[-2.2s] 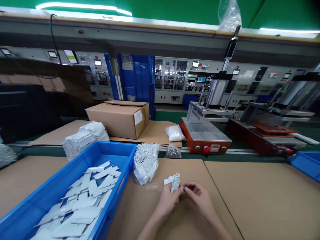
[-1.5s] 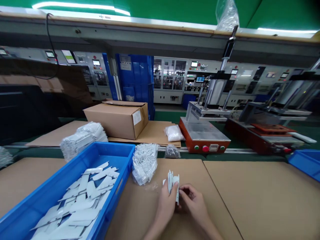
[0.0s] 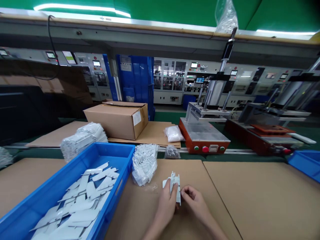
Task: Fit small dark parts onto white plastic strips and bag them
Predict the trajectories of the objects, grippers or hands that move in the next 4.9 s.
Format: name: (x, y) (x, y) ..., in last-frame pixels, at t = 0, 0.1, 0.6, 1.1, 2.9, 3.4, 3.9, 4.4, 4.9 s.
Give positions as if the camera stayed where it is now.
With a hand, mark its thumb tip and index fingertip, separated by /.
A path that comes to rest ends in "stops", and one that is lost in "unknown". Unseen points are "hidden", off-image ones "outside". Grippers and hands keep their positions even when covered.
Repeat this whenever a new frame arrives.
white plastic strip: (178, 189) (175, 189) (174, 199) hidden hidden hidden hidden hidden hidden
white plastic strip: hidden hidden hidden hidden (178, 185) (181, 187) (179, 187) (180, 188) (174, 197)
left hand: (177, 184)/(178, 185) (174, 184)/(175, 186) (174, 187)/(174, 190) (184, 191)/(185, 194) (179, 184)/(177, 185) (181, 187)/(181, 189) (181, 186)/(179, 188) (181, 187)/(180, 190) (168, 189)/(169, 189)
right hand: (183, 191)/(183, 195) (187, 187)/(188, 192) (191, 192)/(192, 193) (187, 190)/(186, 192) (183, 190)/(181, 193) (185, 190)/(186, 196) (184, 191)/(184, 196) (184, 190)/(184, 196) (198, 194)/(197, 192)

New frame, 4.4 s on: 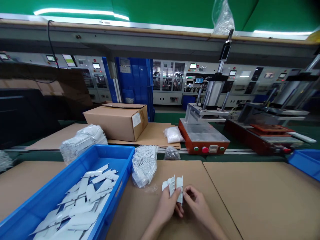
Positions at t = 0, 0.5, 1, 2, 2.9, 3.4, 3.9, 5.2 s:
bunch of white plastic strips: (171, 185) (170, 185) (174, 186) (174, 186) (172, 184) (172, 186) hidden (165, 182)
white plastic strip: (180, 189) (174, 198) (176, 202) (176, 202) hidden hidden hidden hidden
white plastic strip: hidden hidden hidden hidden (179, 190) (180, 191) (180, 190) (174, 195)
left hand: (181, 188)/(180, 191) (168, 190)/(169, 191) (181, 191)/(181, 191) (181, 190)/(181, 195) (179, 187)/(177, 182) (180, 188)/(178, 183) unknown
right hand: (184, 192)/(184, 197) (198, 195)/(197, 194) (184, 192)/(185, 194) (185, 191)/(183, 192) (185, 192)/(183, 192) (186, 192)/(185, 192) (186, 189)/(184, 191) (181, 178)/(180, 175)

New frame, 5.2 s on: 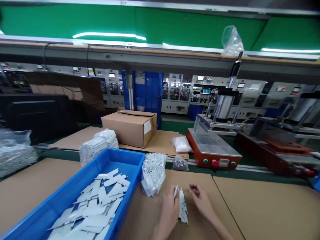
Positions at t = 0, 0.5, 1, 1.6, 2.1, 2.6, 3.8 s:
bunch of white plastic strips: (175, 191) (176, 195) (188, 203) (188, 208) (183, 203) (194, 211) (198, 239)
clear bag of small dark parts: (180, 164) (178, 166) (205, 207) (202, 209) (207, 213) (205, 217) outside
left hand: (178, 191)/(180, 195) (176, 194)/(180, 198) (208, 231)/(198, 199) (201, 220)/(198, 207) (202, 218)/(191, 208) (203, 224)/(203, 208) (208, 239)/outside
right hand: (191, 190)/(189, 186) (180, 164)/(182, 163) (217, 206)/(215, 199) (219, 213)/(214, 205) (227, 209)/(220, 208) outside/(214, 229) outside

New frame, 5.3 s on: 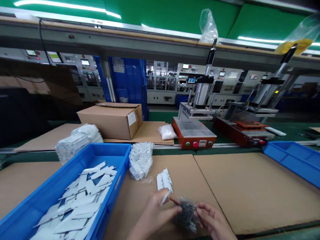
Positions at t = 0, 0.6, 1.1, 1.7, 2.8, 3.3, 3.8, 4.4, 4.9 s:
bunch of white plastic strips: (166, 197) (158, 213) (148, 210) (158, 202) (187, 195) (194, 209) (183, 176) (179, 162) (185, 161)
clear bag of small dark parts: (186, 215) (181, 209) (176, 210) (175, 207) (159, 225) (157, 232) (172, 204) (188, 164) (189, 163)
left hand: (180, 210)/(179, 206) (165, 211)/(167, 216) (159, 213)/(155, 218) (170, 208)/(170, 202) (186, 228)/(177, 209) outside/(183, 208) (189, 195)/(185, 194) (184, 167)/(182, 168) (183, 166)/(185, 163)
right hand: (198, 209)/(196, 209) (213, 203)/(210, 204) (215, 196)/(207, 192) (189, 193)/(189, 197) unknown

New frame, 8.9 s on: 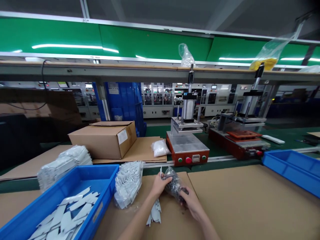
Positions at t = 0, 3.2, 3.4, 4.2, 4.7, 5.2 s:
bunch of white plastic strips: (162, 173) (153, 172) (151, 175) (140, 196) (142, 197) (140, 205)
clear bag of small dark parts: (174, 185) (164, 163) (164, 164) (167, 171) stops
pile of small dark parts: hidden (178, 196) (177, 199) (171, 207) (167, 212) (167, 212)
left hand: (172, 177)/(168, 178) (161, 164)/(163, 163) unknown
right hand: (179, 190)/(178, 188) (179, 191)/(177, 187) (177, 193)/(174, 187) (174, 196)/(172, 192) (176, 190)/(175, 188) (159, 210)/(160, 211)

